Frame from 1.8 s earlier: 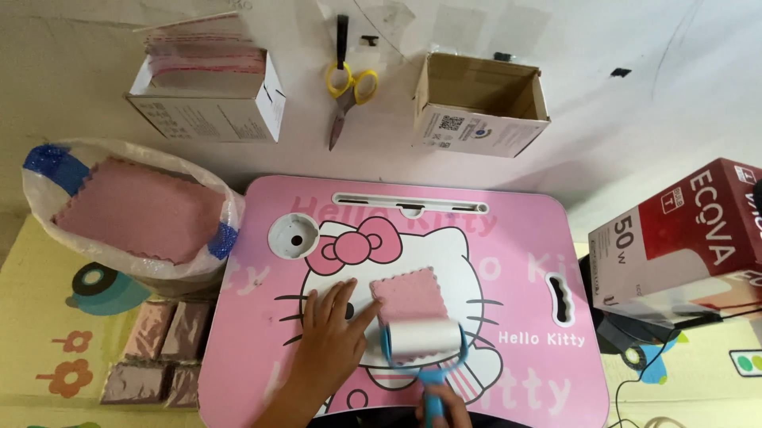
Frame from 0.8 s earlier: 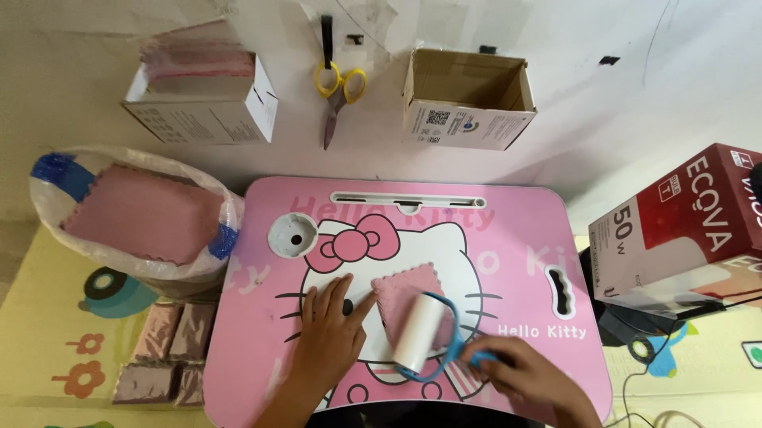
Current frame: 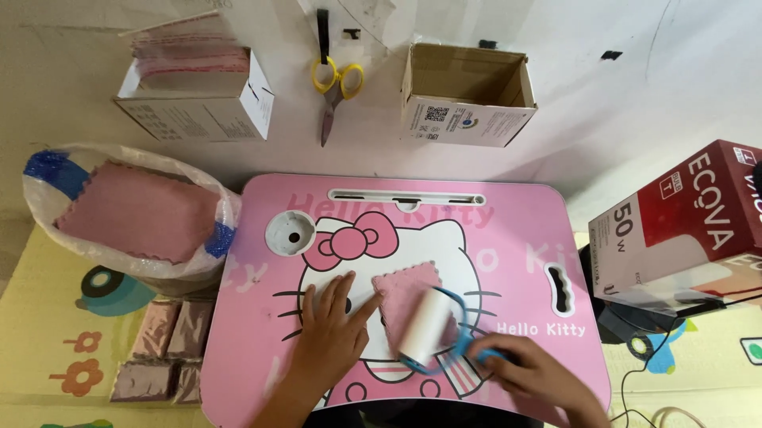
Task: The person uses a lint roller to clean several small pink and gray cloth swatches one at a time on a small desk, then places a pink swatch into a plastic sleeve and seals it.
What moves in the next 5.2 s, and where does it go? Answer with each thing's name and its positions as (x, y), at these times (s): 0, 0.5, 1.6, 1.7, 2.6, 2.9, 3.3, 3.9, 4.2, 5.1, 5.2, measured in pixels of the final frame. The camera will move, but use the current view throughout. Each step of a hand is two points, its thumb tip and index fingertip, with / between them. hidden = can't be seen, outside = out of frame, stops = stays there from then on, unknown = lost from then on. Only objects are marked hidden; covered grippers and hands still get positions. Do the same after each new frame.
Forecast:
blue lint roller: (431, 329) (406, 316) (430, 342) (433, 354) (440, 350) (419, 296) (425, 309) (404, 318) (432, 335) (409, 282) (419, 300)
left hand: (358, 323)/(380, 291) (353, 325)/(376, 296) (355, 325)/(379, 298) (355, 326)/(379, 299) (356, 326)/(380, 298) (354, 322)/(370, 289) (358, 325)/(379, 298) (360, 326)/(382, 296) (358, 327)/(383, 299) (351, 320)/(363, 281) (355, 325)/(375, 290)
right hand: (483, 358)/(466, 358) (445, 358)/(430, 357) (443, 411)/(434, 388) (439, 427)/(434, 403) (461, 415)/(449, 400) (441, 348)/(425, 334) (455, 360)/(435, 346) (461, 346)/(440, 348) (488, 367)/(469, 369) (436, 330)/(419, 319) (445, 352)/(429, 340)

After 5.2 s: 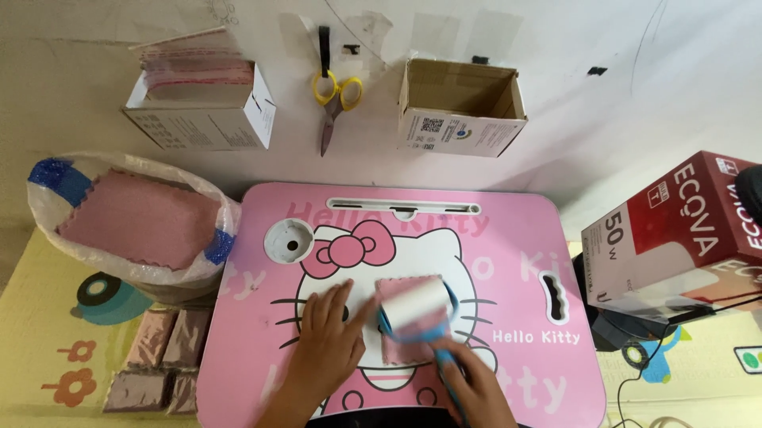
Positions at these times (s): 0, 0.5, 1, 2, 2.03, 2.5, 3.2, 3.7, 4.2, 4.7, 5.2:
blue lint roller: (418, 307) (460, 328) (521, 67) (476, 102) stops
left hand: (355, 331)/(374, 296) (356, 331)/(382, 303) (359, 317)/(378, 295) (366, 313)/(373, 286) (369, 312)/(375, 282) (384, 292)/(378, 281) (387, 284)/(391, 277) (381, 307)/(389, 303) (378, 327)/(381, 327) (373, 337)/(383, 329) (362, 317)/(382, 307)
right hand: (444, 358)/(428, 346) (501, 377)/(487, 357) (543, 166)/(570, 117) (439, 268)/(399, 264) (436, 287)/(401, 281) (435, 298)/(441, 266) (442, 288)/(441, 282) (442, 316)/(436, 306) (435, 344)/(434, 337) (443, 346)/(433, 338) (425, 390)/(411, 362)

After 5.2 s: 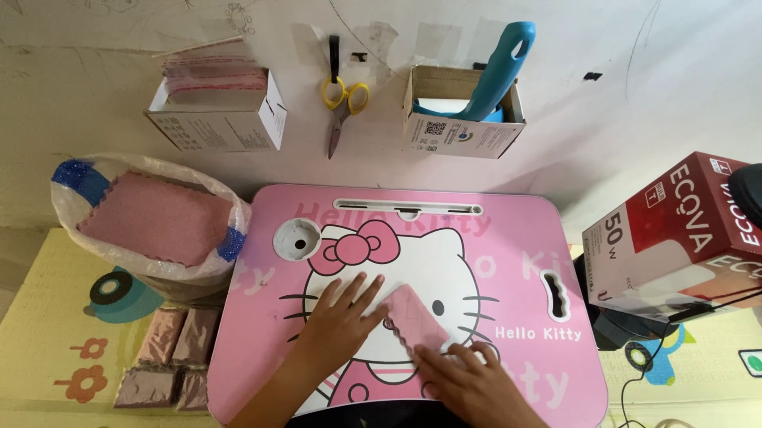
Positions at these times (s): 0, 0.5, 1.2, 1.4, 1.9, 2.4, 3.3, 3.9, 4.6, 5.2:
blue lint roller: (472, 108) (472, 108) (472, 108) (457, 75) (524, 213) (443, 347) (424, 325) (431, 323) (425, 322) (408, 317)
left hand: (366, 314)/(385, 304) (368, 309)/(395, 292) stops
right hand: (428, 385)/(414, 358) (397, 398)/(381, 367) (484, 92)/(479, 103) (513, 50)/(500, 80) (580, 264)/(583, 230) (478, 396)/(467, 379) (478, 355)/(458, 341) (487, 340)/(467, 335) (479, 341)/(459, 336) (457, 349)/(439, 333)

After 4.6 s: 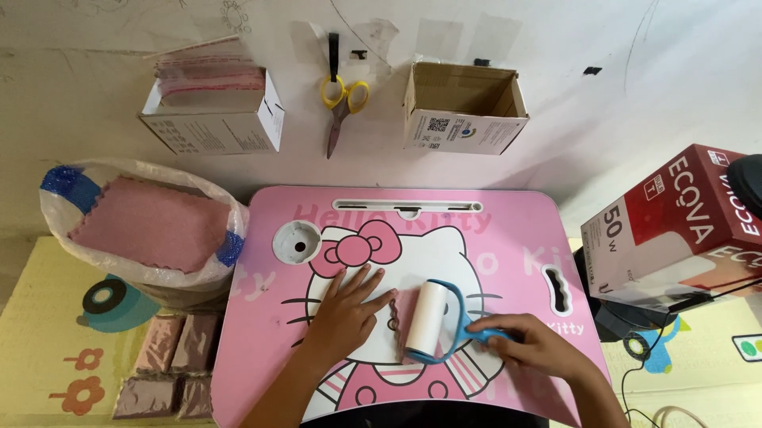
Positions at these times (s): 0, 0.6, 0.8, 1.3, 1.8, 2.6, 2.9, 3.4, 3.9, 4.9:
blue lint roller: (432, 321) (416, 316) (442, 344) (434, 303) (432, 312) (429, 324) (417, 315) (439, 335) (465, 357) (500, 307)
pink cloth swatch: (411, 325) (411, 325) (411, 325) (411, 325) (411, 325) (411, 325) (411, 325) (411, 325) (411, 325) (432, 324)
left hand: (373, 310)/(394, 291) (373, 311)/(395, 288) (374, 310)/(395, 291) (372, 310)/(395, 292) (373, 309)/(395, 291) (372, 310)/(394, 292) (373, 310)/(395, 291) (374, 310)/(395, 291) (386, 312)/(405, 293) (421, 315)/(430, 303)
right hand: (487, 338)/(467, 334) (466, 347)/(447, 331) (482, 400)/(471, 375) (450, 361)/(443, 334) unknown

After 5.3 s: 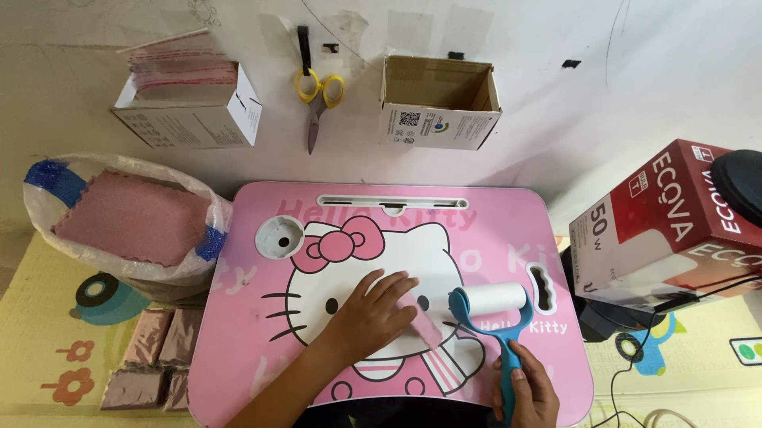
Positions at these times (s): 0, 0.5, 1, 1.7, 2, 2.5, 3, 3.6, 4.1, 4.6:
blue lint roller: (493, 303) (471, 311) (423, 342) (419, 337) (418, 335) (422, 342) (399, 314) (408, 305) (390, 297) (381, 295)
pink cloth swatch: (420, 322) (398, 318) stops
left hand: (407, 314)/(404, 315) (370, 316)/(391, 307) (350, 306)/(372, 290) (344, 307)/(372, 287) (347, 307)/(372, 287) (348, 308)/(372, 287) (347, 307)/(370, 284) (348, 309)/(369, 291) (347, 311)/(367, 288) (346, 309)/(363, 281)
right hand: (515, 368)/(512, 343) (501, 372)/(495, 348) (450, 415)/(442, 385) unknown

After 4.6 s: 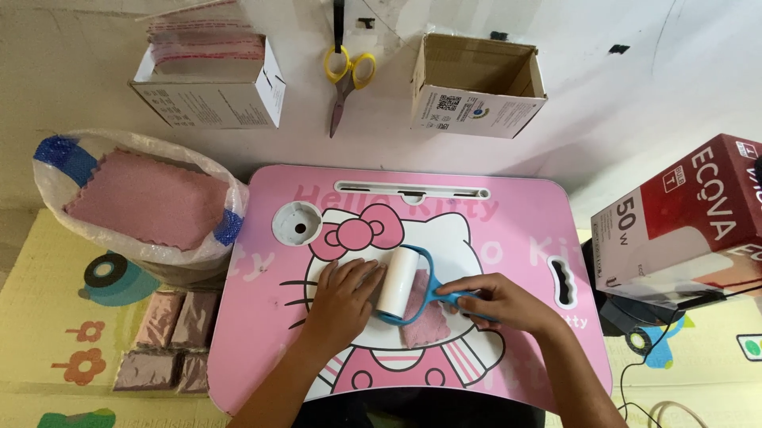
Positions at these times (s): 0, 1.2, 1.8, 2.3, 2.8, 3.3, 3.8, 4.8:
blue lint roller: (402, 284) (441, 341) (437, 332) (423, 293) (438, 341) (406, 292) (471, 324) (477, 52)
right hand: (460, 302)/(437, 296) (460, 410)/(457, 376) (459, 402)/(453, 370) (445, 357)/(437, 325) (475, 403)/(463, 373) (459, 324)/(436, 310) (521, 385)/(505, 359) (561, 34)/(536, 69)

